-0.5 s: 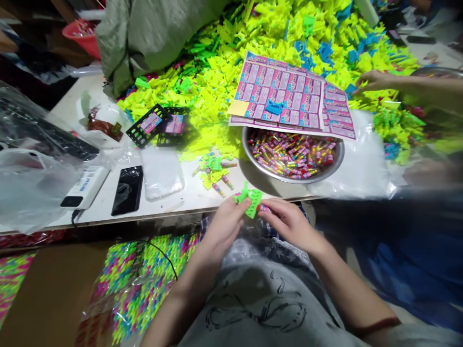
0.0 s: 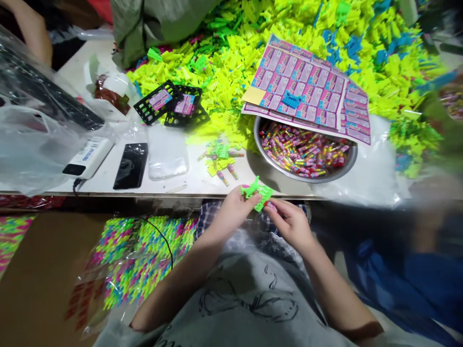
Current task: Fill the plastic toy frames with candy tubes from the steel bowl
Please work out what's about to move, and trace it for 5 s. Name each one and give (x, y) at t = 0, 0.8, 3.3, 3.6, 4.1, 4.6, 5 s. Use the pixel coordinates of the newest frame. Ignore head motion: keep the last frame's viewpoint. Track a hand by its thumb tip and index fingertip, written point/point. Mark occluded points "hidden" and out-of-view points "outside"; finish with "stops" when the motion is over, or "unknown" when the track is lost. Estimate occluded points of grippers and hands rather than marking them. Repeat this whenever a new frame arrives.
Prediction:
green plastic toy frame: (258, 193) (204, 154) (197, 162) stops
blue plastic toy frame: hidden hidden hidden (240, 172) (251, 181) (255, 195) (242, 193)
pink candy tube: hidden hidden hidden (285, 183) (276, 181) (272, 184) (269, 188)
left hand: (262, 195)/(260, 191) (208, 159)/(195, 147) unknown
right hand: (268, 210)/(261, 202) (297, 171)/(295, 159) (223, 161)/(211, 159) (284, 164)/(270, 173) (283, 175)/(279, 176) (271, 188)/(264, 188) (262, 190)/(255, 194)

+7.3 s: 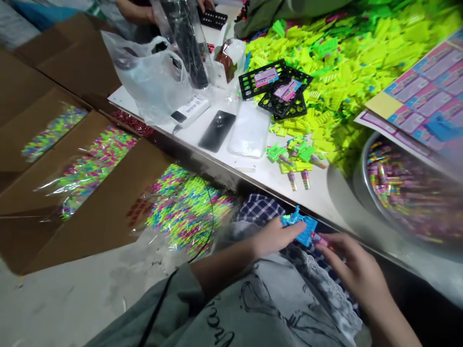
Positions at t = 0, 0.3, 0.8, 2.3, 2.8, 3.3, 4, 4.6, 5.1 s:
blue plastic toy frame: (302, 227) (290, 215) (302, 185) hidden hidden (316, 171) stops
green plastic toy frame: hidden hidden hidden hidden hidden (422, 27) (343, 219) (337, 219) (357, 242)
pink candy tube: (319, 240) (306, 228) (311, 200) hidden hidden (322, 186) stops
pink candy tube: hidden hidden hidden hidden hidden hidden (395, 244) (374, 232) (390, 246)
left hand: (308, 224)/(308, 232) (294, 214)/(298, 218) (309, 190)/(302, 185) outside outside (449, 1)/(422, 3) (356, 230)/(340, 216) (353, 228)/(338, 217) (345, 240)/(353, 246)
right hand: (320, 250)/(320, 240) (305, 234)/(305, 227) (399, 199)/(393, 190) unknown

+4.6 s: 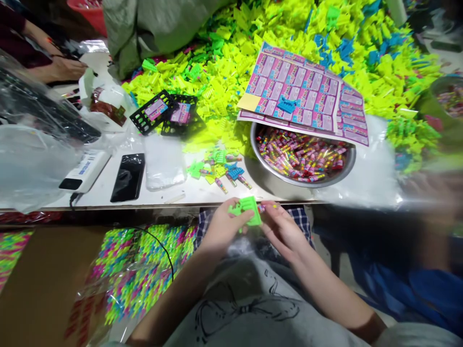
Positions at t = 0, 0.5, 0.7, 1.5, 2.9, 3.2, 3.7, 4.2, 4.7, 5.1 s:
green plastic toy frame: (247, 210) (251, 226) (252, 227) (254, 227) (245, 215) (248, 214) (252, 215) (252, 212) (260, 211) (269, 214)
pink candy tube: (268, 206) (272, 214) (271, 214) (272, 212) (272, 203) (275, 216) (275, 221) (274, 223) (282, 212) (294, 210)
left hand: (255, 211)/(250, 207) (241, 230)/(250, 231) (243, 234)/(252, 233) (252, 230)/(258, 228) (252, 217)/(249, 208) (256, 216)/(254, 207) (260, 217)/(259, 210) (260, 213)/(258, 211) (266, 212)/(263, 203) (275, 217)/(271, 207)
right hand: (267, 207)/(265, 205) (268, 212)/(267, 211) (268, 213)/(267, 213) (267, 208)/(270, 214) (275, 210)/(272, 204) (270, 221)/(268, 212) (269, 225)/(269, 217) (269, 227)/(267, 221) (283, 205)/(276, 211) (292, 203)/(287, 213)

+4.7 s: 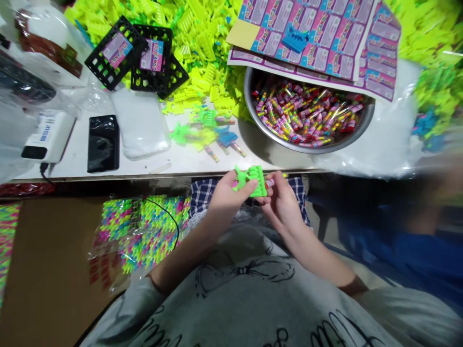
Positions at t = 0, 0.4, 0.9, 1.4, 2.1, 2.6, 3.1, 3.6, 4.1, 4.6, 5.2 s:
green plastic toy frame: (251, 180) (260, 184) (263, 180) (267, 184) (253, 181) (245, 193) (235, 194) (240, 192) (253, 201) (253, 200) (249, 199)
pink candy tube: (276, 180) (290, 179) (284, 176) (285, 181) (283, 169) hidden hidden hidden hidden hidden hidden
pink candy tube: hidden hidden hidden hidden hidden hidden hidden (262, 195) (274, 206) (272, 205) (264, 206)
left hand: (258, 181)/(255, 171) (267, 186)/(263, 175) (269, 179)/(268, 172) (275, 185)/(272, 185) (259, 180)/(254, 183) (253, 191)/(241, 187) (242, 194)/(234, 192) (249, 193)/(238, 188) (262, 202)/(252, 198) (263, 200)/(257, 198) (257, 201)/(251, 199)
right hand: (277, 172)/(269, 180) (288, 170)/(281, 182) (280, 166)/(279, 177) (288, 171)/(286, 182) (274, 161)/(271, 175) (308, 118)/(318, 118) (308, 116)/(311, 108) (264, 196)/(256, 191) (276, 202)/(272, 204) (272, 201)/(277, 204) (260, 203)/(272, 204)

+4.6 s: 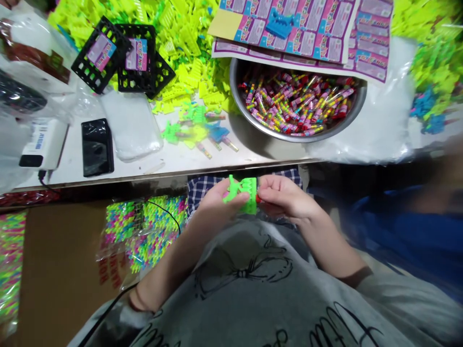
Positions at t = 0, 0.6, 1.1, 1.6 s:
pink candy tube: (260, 198) (254, 199) (262, 195) (280, 198)
left hand: (250, 193)/(246, 191) (247, 195)/(242, 193) (241, 192)/(239, 187) (254, 196)/(251, 200)
right hand: (258, 193)/(266, 196) (250, 196)/(262, 197) (254, 194)/(246, 174) (273, 184)/(260, 186)

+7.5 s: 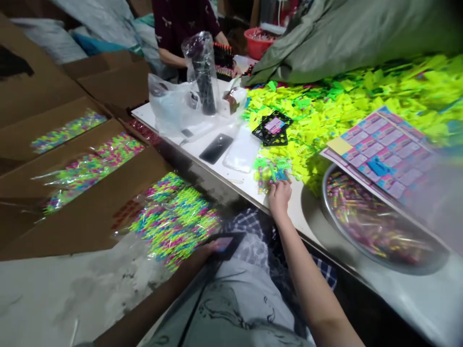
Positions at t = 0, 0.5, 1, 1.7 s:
blue plastic toy frame: (280, 175) (260, 165) (257, 162) (257, 162)
black perforated plastic tray: hidden hidden (229, 207) (284, 193)
bunch of green and yellow candy toys: (273, 169) (265, 159) (264, 154) (264, 154)
right hand: (273, 186)/(273, 184) (250, 171)/(252, 171) (290, 212)/(287, 215) (299, 214)/(300, 212)

